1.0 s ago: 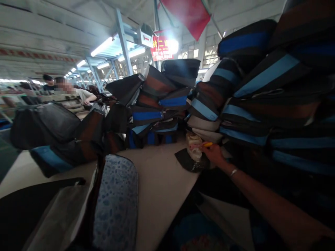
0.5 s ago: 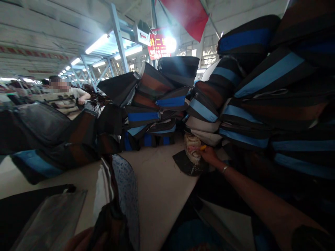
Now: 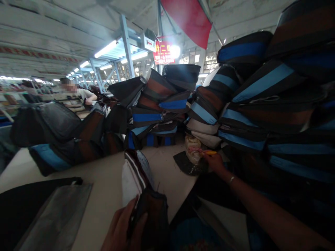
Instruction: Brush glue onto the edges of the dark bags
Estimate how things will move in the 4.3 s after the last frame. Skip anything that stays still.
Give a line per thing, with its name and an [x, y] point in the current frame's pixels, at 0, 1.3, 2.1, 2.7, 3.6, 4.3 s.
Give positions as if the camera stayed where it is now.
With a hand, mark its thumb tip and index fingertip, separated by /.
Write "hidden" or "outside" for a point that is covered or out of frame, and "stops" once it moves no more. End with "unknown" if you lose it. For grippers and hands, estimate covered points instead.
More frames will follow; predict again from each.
yellow-handled glue brush: [207, 153] [187, 181] [200, 191] [193, 188] [197, 202] hidden
dark bag with blue patterned lining: [142, 199] [150, 201] [149, 205] [151, 204] [130, 223] outside
left hand: [141, 217]/[139, 200] [161, 203]/[165, 192] [156, 210]/[160, 200] [167, 215]/[169, 206] outside outside/[117, 233]
right hand: [202, 153]/[203, 155] [179, 185]/[180, 189] [192, 189]/[191, 193] [180, 196]/[182, 201] [185, 206]/[188, 220] unknown

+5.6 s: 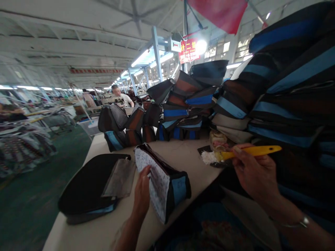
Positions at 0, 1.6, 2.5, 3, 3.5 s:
yellow-handled glue brush: [241, 153] [205, 168] hidden hidden [230, 174]
dark bag with blue patterned lining: hidden [166, 182] [179, 151] hidden hidden
right hand: [234, 148]/[235, 151] [200, 167]/[200, 169] unknown

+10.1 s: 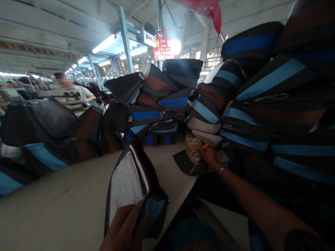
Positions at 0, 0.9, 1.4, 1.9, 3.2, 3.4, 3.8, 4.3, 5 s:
yellow-handled glue brush: [204, 147] [208, 154] [193, 188] [197, 191] [188, 192] [182, 188] [196, 173] [126, 241] [122, 219]
dark bag with gray inner pocket: [135, 195] [137, 203] [136, 207] [137, 209] [140, 210] [141, 212] [140, 227] outside outside
left hand: [143, 216]/[145, 201] [153, 202]/[156, 190] [154, 202]/[158, 189] [154, 206]/[157, 193] [162, 229]/[166, 216] [164, 234]/[169, 218] [126, 241]/[129, 230] outside outside/[101, 249]
right hand: [198, 149]/[201, 151] [202, 153]/[202, 155] [185, 188]/[184, 192] [185, 190]/[183, 195] [178, 201]/[178, 205] [173, 205]/[174, 210] [190, 171]/[195, 172] [137, 214]/[142, 228] [100, 229]/[102, 238]

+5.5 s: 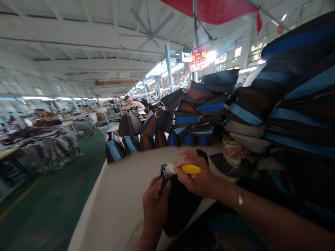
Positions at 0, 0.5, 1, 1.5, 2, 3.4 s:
yellow-handled glue brush: [185, 169] [231, 159] [231, 164] [190, 161] [202, 159] [198, 162]
dark bag with gray inner pocket: [183, 197] [158, 174] [159, 179] [171, 188] [171, 188] [175, 185]
left hand: [169, 184]/[172, 179] [141, 172]/[139, 170] [178, 177]/[178, 173] [177, 191]/[181, 190] [176, 192]/[180, 190] [196, 198]/[198, 194]
right hand: [181, 169]/[180, 173] [226, 153]/[229, 154] [225, 162]/[227, 164] [184, 160]/[188, 163] [192, 162]/[195, 165] [191, 163]/[198, 168]

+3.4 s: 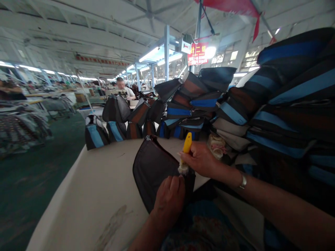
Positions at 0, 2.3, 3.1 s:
yellow-handled glue brush: [186, 151] [219, 146] [175, 151]
dark bag with gray inner pocket: [161, 173] [146, 173] [157, 186]
left hand: [181, 185]/[183, 181] [151, 182]/[148, 180] [151, 180]/[151, 173]
right hand: [179, 153]/[186, 157] [214, 145]/[215, 149] [169, 151]/[170, 155]

